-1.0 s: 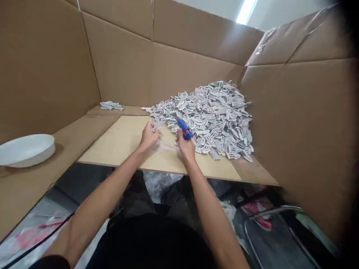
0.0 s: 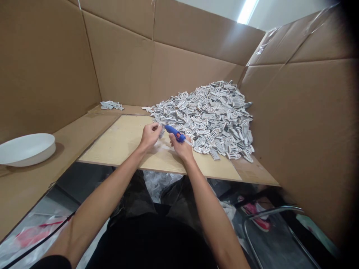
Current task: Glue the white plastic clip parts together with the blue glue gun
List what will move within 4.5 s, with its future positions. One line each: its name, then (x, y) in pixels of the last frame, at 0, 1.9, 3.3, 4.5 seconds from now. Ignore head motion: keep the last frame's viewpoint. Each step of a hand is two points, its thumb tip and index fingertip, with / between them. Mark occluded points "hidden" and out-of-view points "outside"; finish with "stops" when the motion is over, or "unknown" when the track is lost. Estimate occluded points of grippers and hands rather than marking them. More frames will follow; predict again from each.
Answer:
white plastic clip: hidden (156, 129) (167, 135) (167, 132)
left hand: (163, 125)/(158, 133) (140, 110)/(138, 107) (168, 138)/(170, 133) (171, 136)/(166, 132)
right hand: (169, 132)/(173, 143) (175, 131)/(177, 136) (176, 138)/(178, 137) (178, 134)/(179, 136)

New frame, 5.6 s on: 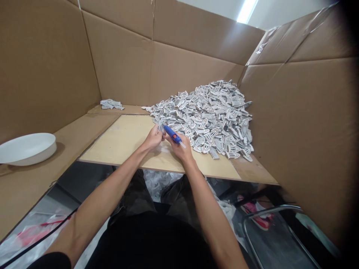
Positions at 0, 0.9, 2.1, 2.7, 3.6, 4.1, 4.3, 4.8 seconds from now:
blue glue gun: (172, 134) (170, 134) (175, 133) (174, 133) (177, 130) (178, 131) (180, 131) (167, 139)
white plastic clip: (160, 128) (162, 127) (162, 131) (162, 132) (161, 133) (136, 112) hidden hidden
left hand: (166, 131)/(164, 129) (166, 129)/(166, 127) (165, 126)/(162, 130) (165, 126)/(162, 130) (163, 127)/(161, 130) (143, 109)/(137, 110) (147, 118)/(144, 113) (159, 128)/(158, 124)
right hand: (165, 136)/(169, 141) (167, 138)/(169, 140) (169, 133)/(172, 139) (169, 133)/(171, 140) (171, 132)/(174, 135) (173, 131)/(176, 138) (174, 130)/(177, 138) (161, 149)/(167, 144)

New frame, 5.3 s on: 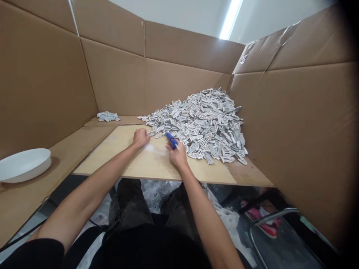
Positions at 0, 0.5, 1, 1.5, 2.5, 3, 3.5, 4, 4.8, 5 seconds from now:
blue glue gun: (172, 140) (180, 135) (180, 135) (177, 135) (178, 136) (176, 137) (177, 138) (178, 139) (171, 145) (171, 144)
white plastic clip: (151, 134) (158, 139) (161, 139) (160, 140) (159, 138) (158, 136) (158, 138) stops
left hand: (149, 136)/(148, 137) (163, 133)/(160, 135) (167, 146)/(165, 139) (167, 140)/(164, 140) (165, 136)/(160, 136) (165, 139)/(160, 134) (163, 140)/(158, 135) (161, 135)/(158, 137) (164, 145)/(162, 138) (164, 146)/(163, 138)
right hand: (167, 145)/(168, 143) (172, 138)/(173, 139) (172, 138)/(173, 136) (171, 137)/(172, 139) (172, 137)/(175, 138) (170, 137)/(174, 140) (171, 140)/(174, 145) (172, 139)/(176, 146) (164, 147)/(166, 148) (164, 146)/(166, 148)

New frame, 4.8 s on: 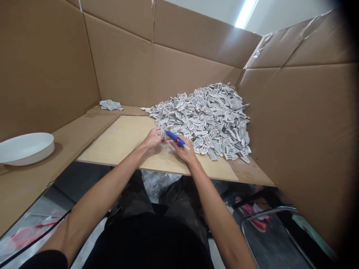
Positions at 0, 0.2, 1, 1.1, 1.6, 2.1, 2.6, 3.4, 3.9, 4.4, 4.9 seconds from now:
blue glue gun: (176, 138) (176, 138) (175, 138) (174, 139) (183, 135) (178, 136) (178, 137) (175, 140) (181, 134) (184, 133) (177, 140)
left hand: (169, 138)/(167, 131) (169, 139)/(168, 131) (169, 137)/(167, 129) (170, 137)/(167, 129) (167, 133)/(163, 132) (167, 130)/(165, 132) (167, 131)/(165, 135) (168, 131)/(163, 136) (162, 130)/(159, 131) (161, 127)/(162, 121) (162, 136)/(163, 133)
right hand: (169, 140)/(170, 142) (169, 140)/(170, 142) (168, 141)/(170, 144) (167, 142)/(170, 145) (177, 135)/(181, 141) (173, 138)/(178, 145) (171, 139)/(176, 145) (169, 142)/(174, 145) (176, 136)/(180, 141) (179, 135)/(182, 140) (174, 147)/(176, 144)

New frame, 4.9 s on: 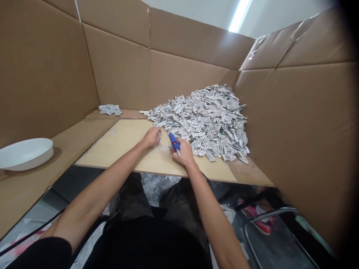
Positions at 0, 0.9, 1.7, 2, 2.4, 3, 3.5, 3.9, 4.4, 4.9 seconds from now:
blue glue gun: (174, 142) (172, 139) (181, 136) (169, 142) (169, 144) (180, 136) (178, 136) (179, 136) (179, 136) (183, 135)
white plastic clip: (160, 132) (160, 129) (163, 132) (148, 128) (156, 132) (164, 135) (167, 136) (169, 137) (168, 137) (163, 135)
left hand: (160, 138)/(161, 136) (161, 127)/(158, 127) (166, 136)/(168, 131) (150, 134)/(148, 127) (157, 134)/(154, 129) (167, 137)/(166, 130) (173, 140)/(171, 136) (177, 143)/(175, 139) (175, 140)/(174, 140) (169, 133)/(164, 134)
right hand: (172, 149)/(173, 145) (172, 146)/(172, 144) (174, 140)/(177, 141) (168, 150)/(170, 146) (167, 151)/(170, 147) (173, 139)/(174, 138) (175, 138)/(176, 140) (174, 139)/(176, 138) (174, 138)/(177, 138) (178, 134)/(180, 140)

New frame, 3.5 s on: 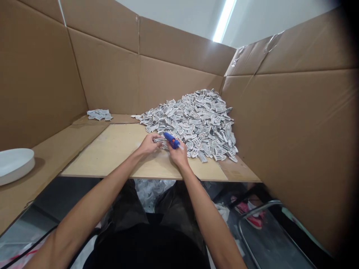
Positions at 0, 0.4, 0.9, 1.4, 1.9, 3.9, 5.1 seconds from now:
blue glue gun: (171, 140) (172, 140) (172, 140) (176, 138) (176, 139) (164, 143) (170, 141)
left hand: (166, 144)/(163, 140) (170, 146)/(168, 143) (168, 143)/(167, 144) (162, 137)/(157, 139) (164, 141)/(161, 139) unknown
right hand: (167, 142)/(168, 144) (166, 143)/(169, 142) (167, 142)/(170, 142) (170, 138)/(173, 144) (170, 138)/(171, 143) (162, 145)/(163, 146) (165, 142)/(169, 151)

